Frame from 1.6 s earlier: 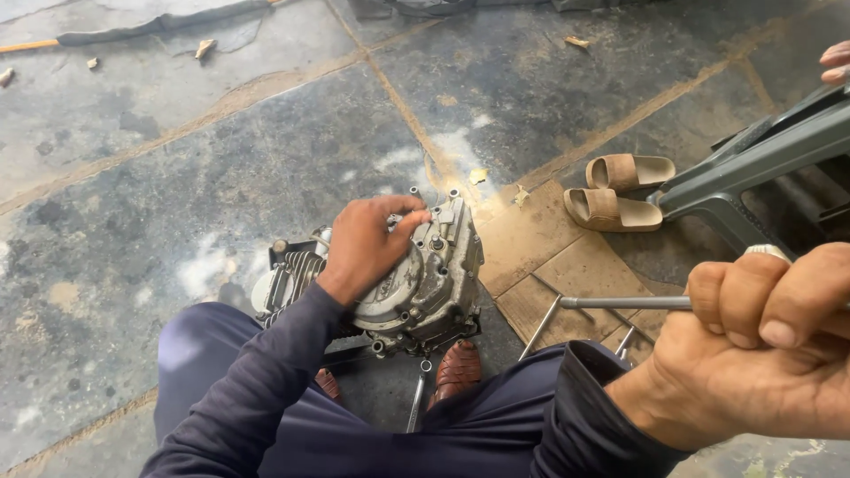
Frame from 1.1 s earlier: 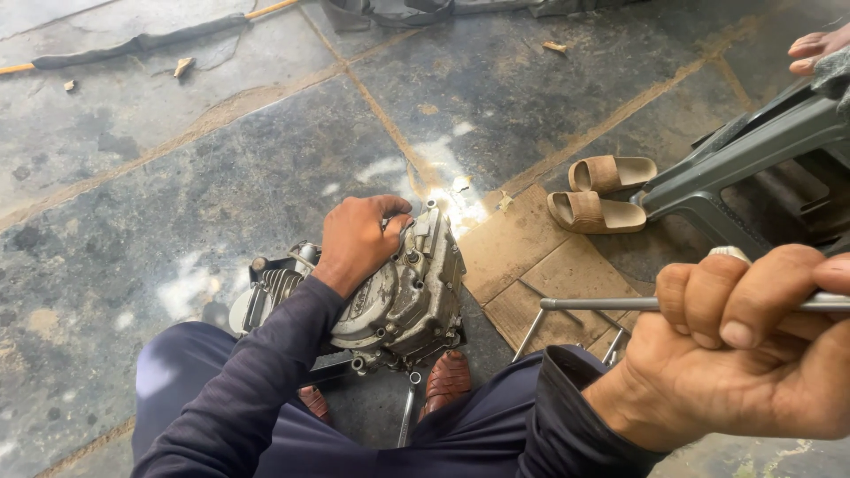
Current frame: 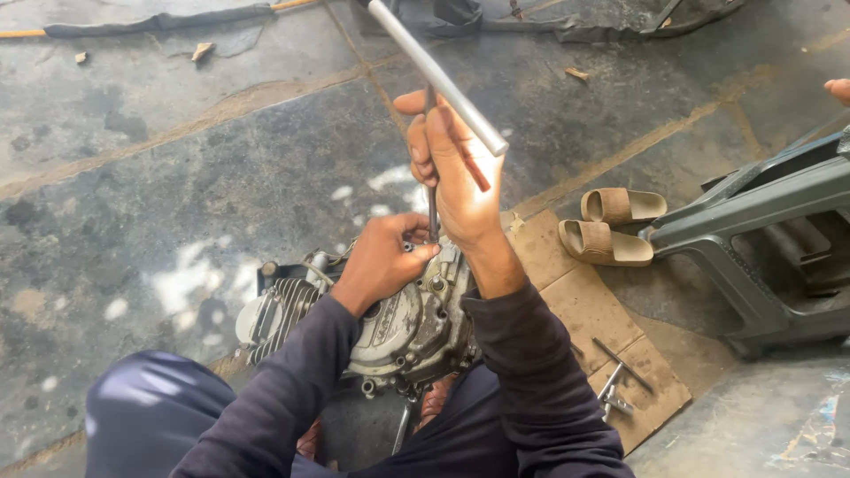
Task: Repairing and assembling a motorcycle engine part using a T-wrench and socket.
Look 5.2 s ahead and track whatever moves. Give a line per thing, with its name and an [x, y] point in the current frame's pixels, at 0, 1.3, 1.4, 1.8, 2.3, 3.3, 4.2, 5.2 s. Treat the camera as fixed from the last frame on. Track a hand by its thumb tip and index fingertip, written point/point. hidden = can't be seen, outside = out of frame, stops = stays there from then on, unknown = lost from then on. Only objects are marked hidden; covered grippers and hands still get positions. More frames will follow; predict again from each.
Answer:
metal T-handle socket wrench: [432, 119] [462, 119] [458, 121] [424, 142] [412, 140] [414, 144] [445, 150] [449, 171]
right hand: [433, 117]/[405, 106] [444, 130]/[448, 116] [445, 132]/[444, 114] [431, 145]/[419, 110] [406, 167]/[411, 138] [468, 94]/[405, 134] [462, 124]/[447, 138] [498, 119]/[455, 167]

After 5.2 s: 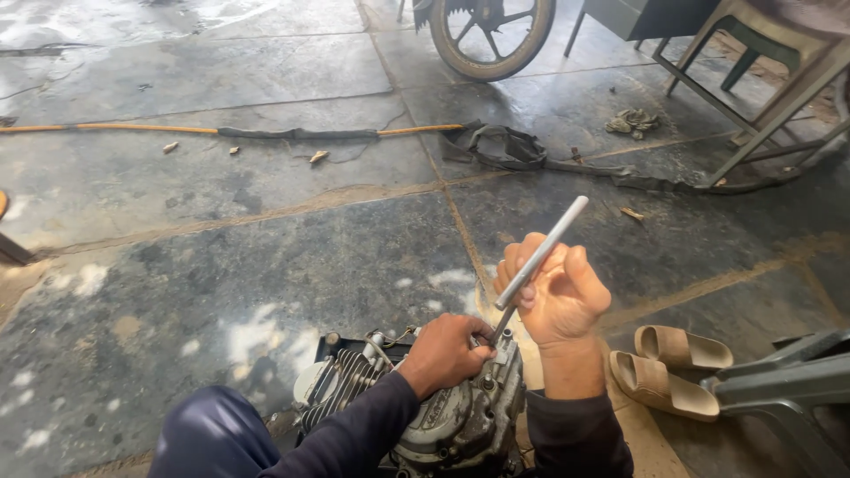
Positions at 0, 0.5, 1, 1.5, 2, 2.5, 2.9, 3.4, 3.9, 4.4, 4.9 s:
metal T-handle socket wrench: [527, 279] [528, 278] [537, 286] [521, 278] [504, 281] [505, 278] [525, 282] [518, 283] [515, 287] [521, 282] [503, 261]
right hand: [575, 248]/[532, 276] [528, 245]/[534, 268] [514, 233]/[527, 264] [549, 263]/[526, 263] [472, 254]/[498, 280] [525, 250]/[506, 263] [514, 227]/[515, 273] [519, 249]/[507, 277] [506, 254]/[509, 279] [469, 264]/[502, 284] [562, 236]/[498, 231]

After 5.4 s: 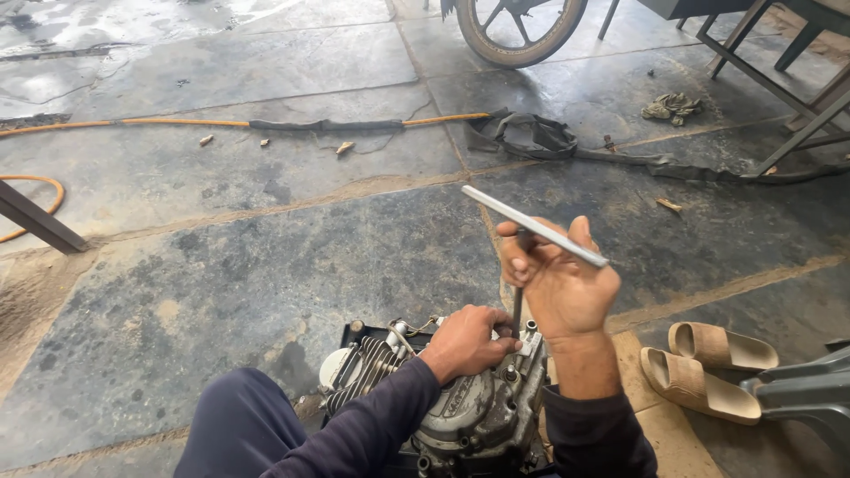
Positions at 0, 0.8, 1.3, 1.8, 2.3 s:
metal T-handle socket wrench: [523, 259] outside outside [465, 426] [433, 422]
left hand: [519, 344]/[511, 334] [517, 340]/[516, 331] [502, 311]/[501, 294] [436, 425]/[439, 402] [369, 343]/[379, 335]
right hand: [597, 220]/[506, 234] outside unknown

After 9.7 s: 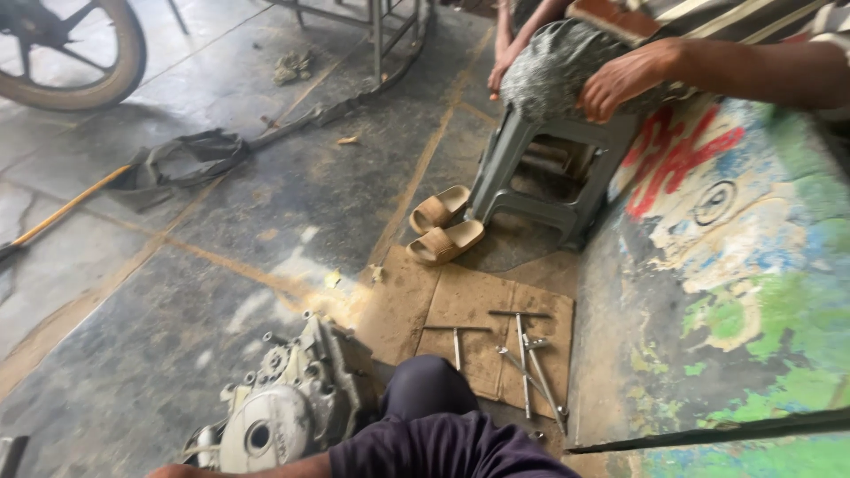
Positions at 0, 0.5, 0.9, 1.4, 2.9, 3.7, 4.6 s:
metal T-handle socket wrench: hidden [236, 246] [232, 254] [185, 312] [131, 332] [108, 352] [202, 315]

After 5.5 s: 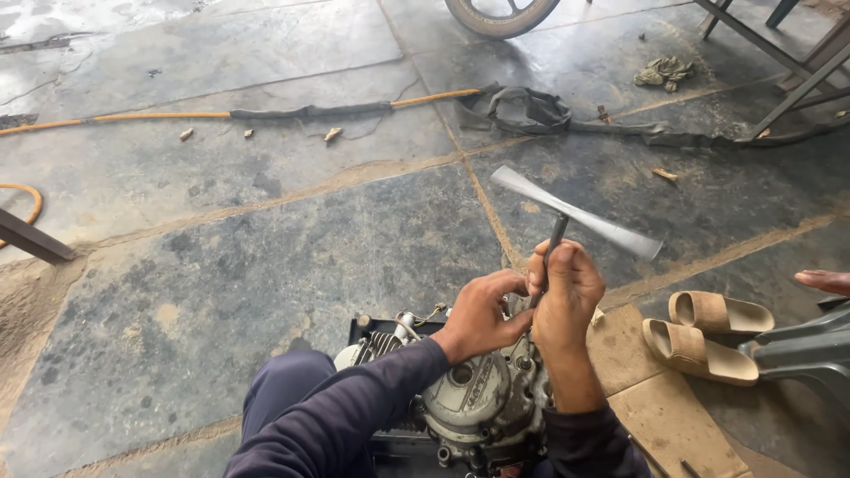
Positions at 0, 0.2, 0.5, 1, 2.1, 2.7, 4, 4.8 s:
metal T-handle socket wrench: [554, 246] [557, 261] [547, 256] [556, 255] [502, 256] [507, 229] [519, 230] [803, 352]
left hand: [535, 311]/[533, 291] [533, 324]/[535, 312] [536, 317]/[525, 300] [539, 320]/[539, 307] [525, 314]/[518, 310] [523, 333]/[533, 320] [543, 331]/[553, 310] [540, 324]/[526, 314]
right hand: [562, 252]/[544, 253] [580, 251]/[544, 266] [551, 258]/[545, 259] [556, 259]/[550, 256] [539, 261]/[528, 262] [532, 257]/[504, 264] [543, 250]/[510, 261] outside/[763, 363]

